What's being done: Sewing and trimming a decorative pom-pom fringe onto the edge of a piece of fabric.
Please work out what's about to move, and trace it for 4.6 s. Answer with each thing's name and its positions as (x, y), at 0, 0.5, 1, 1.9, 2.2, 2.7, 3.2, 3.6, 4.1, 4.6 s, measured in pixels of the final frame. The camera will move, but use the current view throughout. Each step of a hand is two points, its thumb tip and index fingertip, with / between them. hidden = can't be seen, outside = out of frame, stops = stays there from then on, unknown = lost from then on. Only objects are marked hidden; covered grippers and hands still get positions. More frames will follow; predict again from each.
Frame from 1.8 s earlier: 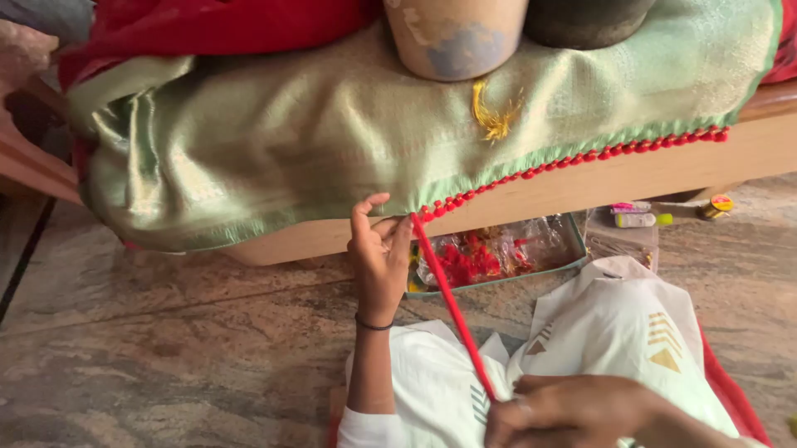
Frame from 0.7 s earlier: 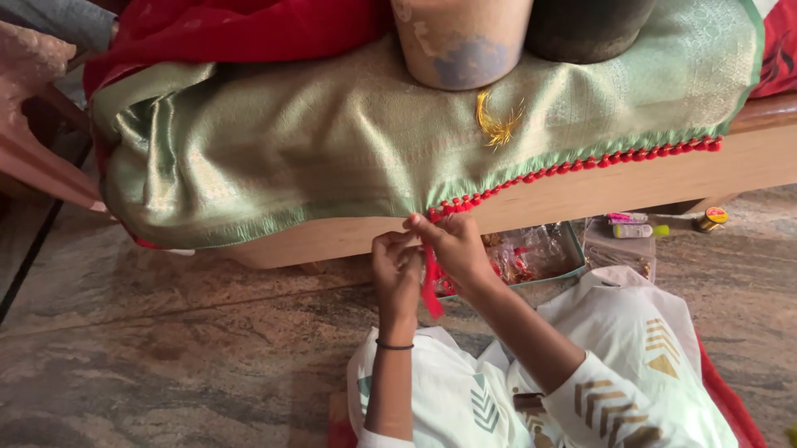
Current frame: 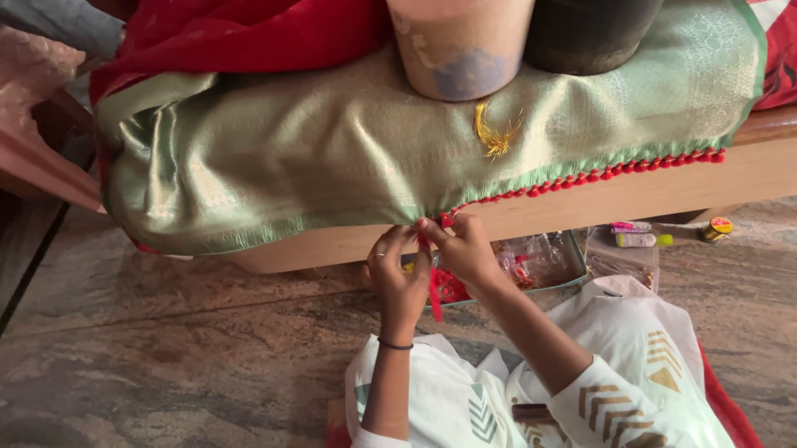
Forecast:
red thread strand bundle: (435, 284) (430, 262) (429, 261) (429, 269) (431, 263) (437, 269) (437, 271) (436, 271) (436, 282) (434, 274)
brown comb: (533, 413) (533, 413) (491, 333) (447, 247) (476, 267) (500, 260) (482, 268) (508, 420) (507, 408) (507, 408)
left hand: (424, 241)/(419, 226) (413, 228)/(422, 226) (416, 229)/(427, 228) (414, 229)/(426, 233) (416, 228)/(428, 231) (426, 231)/(436, 240) (423, 232)/(436, 236) (426, 240)/(436, 240) (422, 248)/(424, 251) (422, 238)/(433, 238)
right hand: (423, 223)/(419, 229) (477, 277)/(471, 260) (523, 305)/(502, 283) (493, 246)/(467, 225) (497, 274)/(490, 260) (490, 248)/(474, 237) (484, 264)/(462, 257) (519, 410)/(514, 404) (422, 231)/(413, 241) (429, 246)/(414, 245)

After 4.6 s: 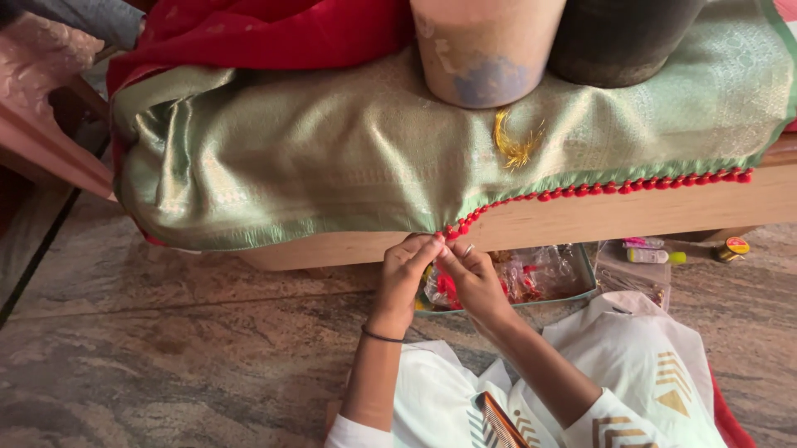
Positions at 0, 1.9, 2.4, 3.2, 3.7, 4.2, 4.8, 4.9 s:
red thread strand bundle: (445, 280) (442, 260) (441, 266) (433, 274) (438, 272) stops
thin gold thread: hidden hidden hidden outside hidden hidden (449, 234) (448, 233)
left hand: (435, 243)/(446, 243) (431, 229)/(429, 227) (428, 233)/(425, 229) (419, 240)/(419, 234) (427, 241)/(425, 237) (432, 240)/(433, 240) (434, 246)/(447, 250) (434, 243)/(446, 246)

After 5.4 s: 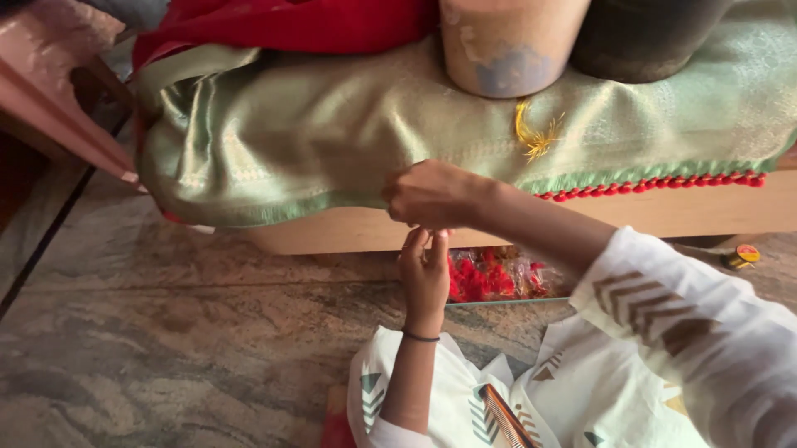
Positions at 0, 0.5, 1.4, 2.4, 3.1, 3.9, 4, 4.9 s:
red thread strand bundle: (451, 271) (452, 268) (454, 270) (449, 268) (440, 262) (428, 256) (428, 256) (430, 262)
left hand: (441, 230)/(448, 231) (442, 229)/(451, 227) (442, 234)/(444, 229) (438, 231)/(445, 228) (429, 232)/(432, 231) (442, 235)/(430, 232) (440, 232)/(432, 231) (430, 235)/(430, 243)
right hand: (405, 211)/(409, 210) (446, 207)/(440, 206) (445, 228)/(437, 221) (466, 233)/(461, 227) (448, 241)/(428, 225) (444, 247)/(428, 231) (448, 239)/(433, 227) (446, 215)/(448, 217)

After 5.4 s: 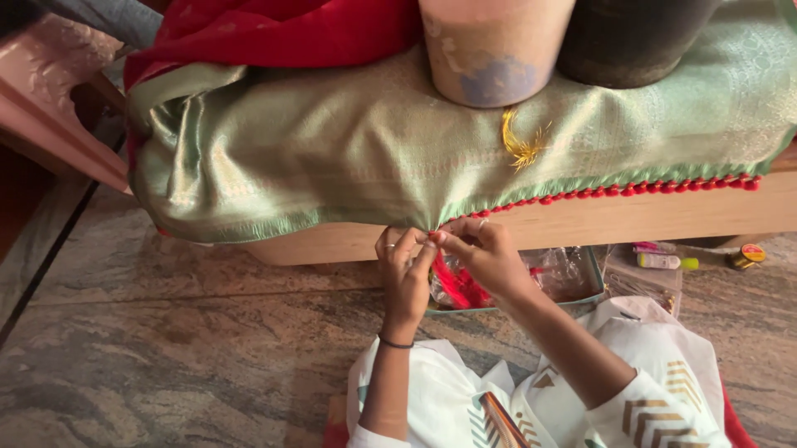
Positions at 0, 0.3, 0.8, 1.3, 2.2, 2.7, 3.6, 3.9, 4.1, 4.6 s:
red thread strand bundle: (445, 274) (440, 269) (445, 267) (447, 267) (451, 273) (448, 278) (450, 271) (450, 269) (452, 263) (466, 278)
left hand: (435, 243)/(431, 245) (438, 245)/(423, 244) (427, 235)/(425, 232) (434, 234)/(431, 234) (425, 230)/(423, 234) (438, 235)/(441, 236) (427, 236)/(427, 233) (431, 233)/(432, 235) (421, 227)/(417, 233) (429, 222)/(445, 250)
right hand: (444, 234)/(440, 236) (443, 227)/(441, 230) (451, 234)/(450, 232) (449, 235)/(450, 231) (459, 237)/(457, 238) (447, 246)/(449, 248) (449, 233)/(448, 228) (447, 243)/(448, 235) (460, 229)/(461, 225) (469, 215)/(467, 214)

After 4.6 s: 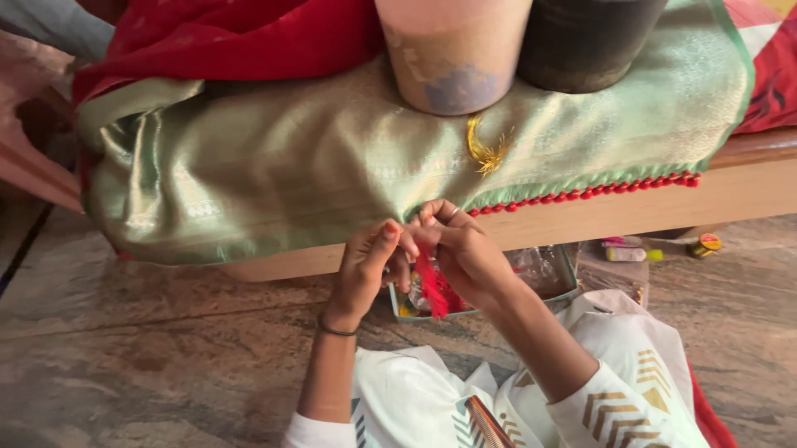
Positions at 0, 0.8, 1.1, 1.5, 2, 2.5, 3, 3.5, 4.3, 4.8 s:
red thread strand bundle: (431, 281) (407, 263) (411, 270) (415, 260) (410, 265) (415, 271) (413, 274) (415, 278) (414, 275) (416, 289)
brown comb: (489, 423) (489, 423) (509, 441) (471, 356) stops
large black-handled scissors: hidden hidden hidden outside outside (550, 388) (496, 326) (496, 322) (545, 312) (552, 275)
left hand: (389, 227)/(408, 254) (395, 242)/(379, 225) (396, 241)/(385, 246) (389, 246)/(385, 240) (376, 244)/(378, 246) (379, 247)/(380, 246) (380, 248)/(382, 248) (386, 250)/(385, 250) (394, 244)/(398, 242) (409, 251)/(422, 247)
right hand: (430, 218)/(428, 216) (467, 389)/(470, 360) outside/(495, 406) outside outside (566, 430)/(583, 434) (526, 363)/(534, 375) (517, 362)/(535, 374) (565, 358)/(590, 360) (575, 319)/(580, 297)

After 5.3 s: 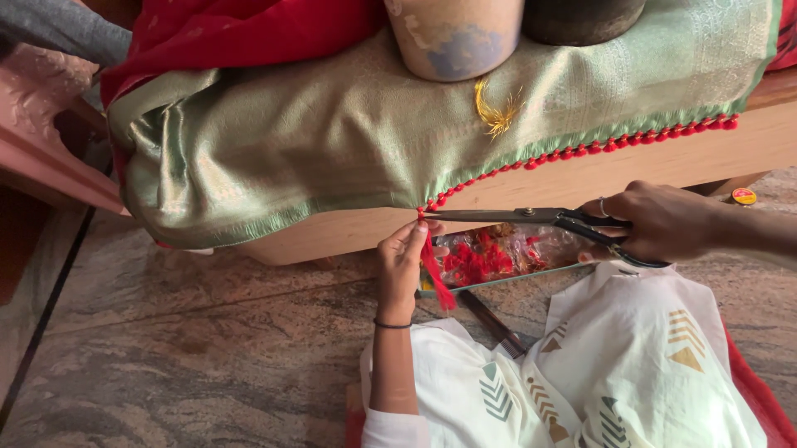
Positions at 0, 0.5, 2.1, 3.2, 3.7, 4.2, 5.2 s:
left hand: (422, 224)/(436, 220) (425, 228)/(438, 224) (427, 238)/(440, 237) (413, 253)/(411, 257) (373, 216)/(388, 207) (391, 206)/(396, 202) (396, 205)/(403, 194)
right hand: (578, 256)/(589, 232) (567, 254)/(572, 223) outside (713, 387)/(721, 357) (716, 336)/(682, 303) unknown

